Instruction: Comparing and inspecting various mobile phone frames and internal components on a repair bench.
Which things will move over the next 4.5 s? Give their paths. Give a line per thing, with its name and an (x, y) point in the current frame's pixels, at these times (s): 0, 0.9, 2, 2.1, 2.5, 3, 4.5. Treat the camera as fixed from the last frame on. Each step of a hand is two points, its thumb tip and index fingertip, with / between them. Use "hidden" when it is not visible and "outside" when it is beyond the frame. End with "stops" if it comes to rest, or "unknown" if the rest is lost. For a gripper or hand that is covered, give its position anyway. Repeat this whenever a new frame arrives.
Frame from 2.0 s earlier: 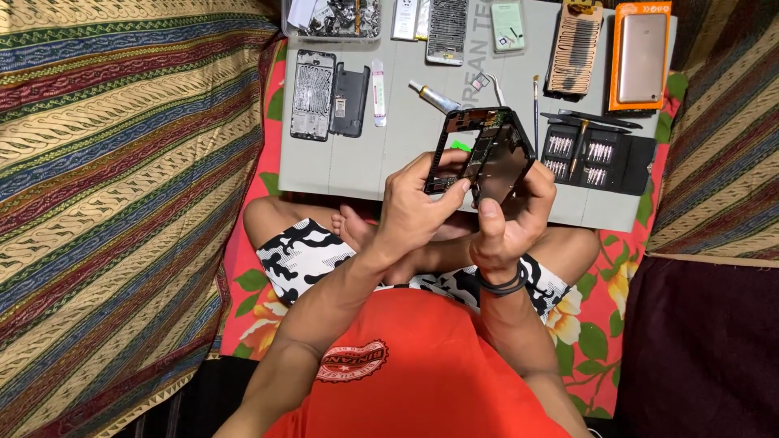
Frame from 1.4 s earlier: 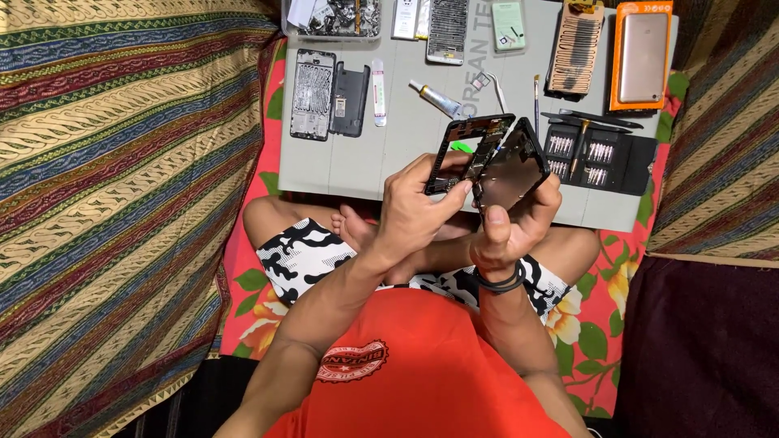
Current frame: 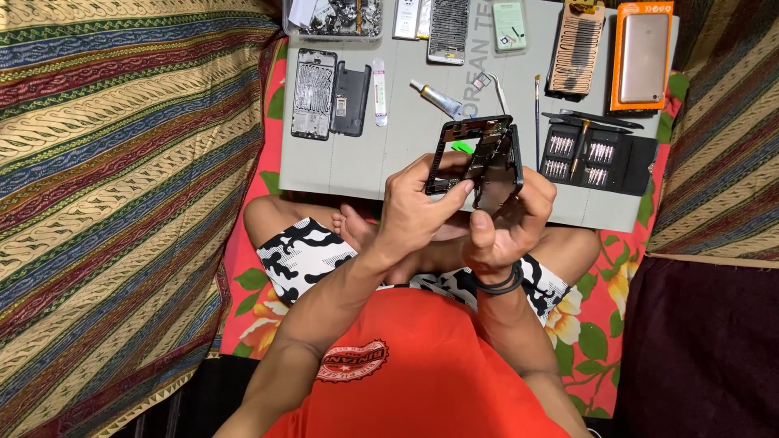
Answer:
black smartphone with rear frame: (480, 162) (483, 162) (478, 159) (477, 159) (477, 161) (475, 165) (508, 152)
left hand: (468, 185)/(465, 161) (466, 183)/(462, 161) (470, 187)/(468, 157) (470, 186)/(469, 156) (471, 183)/(469, 155) (469, 184)/(467, 162) (472, 198)/(480, 148)
right hand: (475, 211)/(509, 177) (487, 209)/(514, 177) (476, 209)/(507, 177) (471, 210)/(504, 179) (470, 211)/(506, 181) (470, 213)/(504, 182) (517, 183)/(530, 154)

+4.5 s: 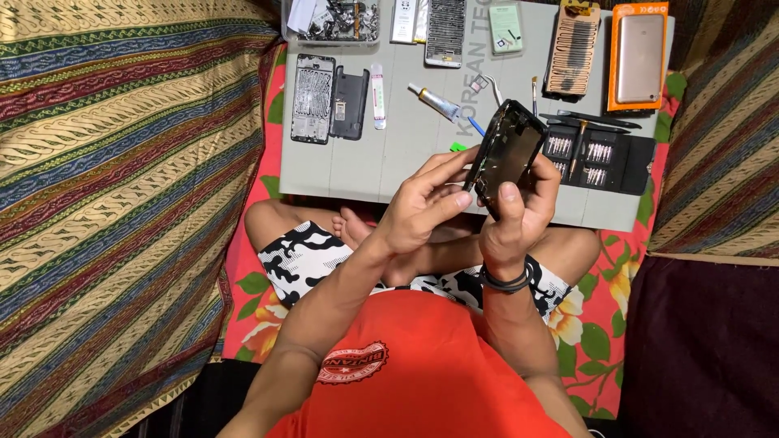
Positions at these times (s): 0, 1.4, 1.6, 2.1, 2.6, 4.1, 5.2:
black smartphone with rear frame: (504, 153) (491, 168) (489, 168) (486, 169) (479, 169) (466, 195) (438, 189)
left hand: (469, 200)/(476, 150) (478, 225)/(475, 156) (478, 224)/(475, 157) (475, 229)/(474, 160) (461, 224)/(468, 165) (446, 201)/(445, 179) (425, 189)/(426, 174)
right hand: (513, 184)/(526, 155) (486, 203)/(506, 166) (486, 206)/(504, 169) (477, 204)/(501, 166) (489, 189)/(498, 164) (479, 205)/(486, 191) (460, 202)/(468, 186)

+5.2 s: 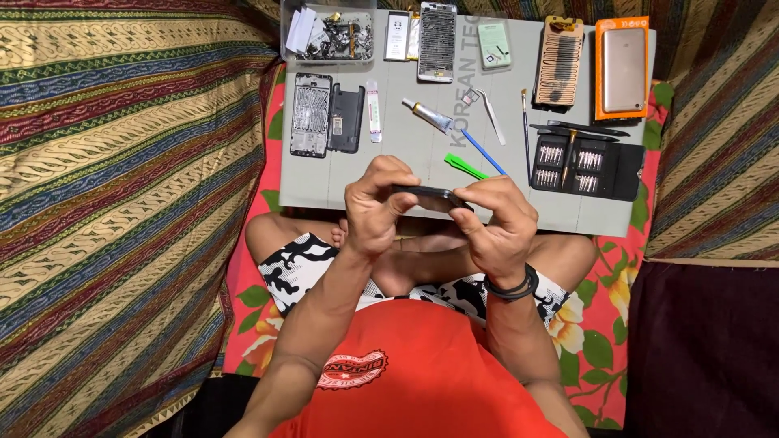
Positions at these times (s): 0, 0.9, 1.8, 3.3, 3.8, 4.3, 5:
black smartphone with rear frame: (431, 196) (436, 170) (461, 144) (479, 178) (477, 179) (468, 180) (474, 169)
left hand: (418, 196)/(419, 181) (419, 180)/(418, 175) (444, 193)/(437, 176) (458, 197)/(458, 183) (466, 203)/(459, 179) (463, 200)/(458, 178) (426, 204)/(434, 166)
right hand: (452, 207)/(459, 192) (465, 191)/(465, 181) (468, 179)/(466, 170) (524, 173)/(477, 146) (520, 172)/(472, 147) (512, 172)/(459, 150) (492, 181)/(495, 161)

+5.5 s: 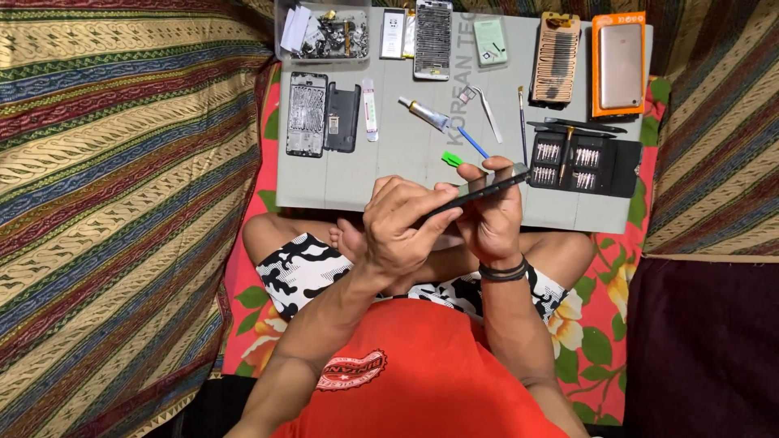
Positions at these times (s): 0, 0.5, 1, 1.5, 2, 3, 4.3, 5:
black smartphone with rear frame: (472, 195) (463, 194) (452, 185) (449, 172) (443, 161) (427, 203) (410, 150) (412, 147)
left hand: (456, 210)/(455, 191) (459, 202)/(455, 186) (432, 181)/(437, 171) (424, 179)/(434, 167) (421, 178)/(425, 157) (420, 230)/(414, 202) (403, 188)/(398, 148) (403, 180)/(398, 149)
right hand: (478, 187)/(492, 168) (467, 194)/(479, 172) (473, 190)/(477, 157) (471, 192)/(465, 171) (456, 202)/(452, 194) (434, 229)/(434, 231) (421, 175)/(416, 182) (422, 175)/(417, 181)

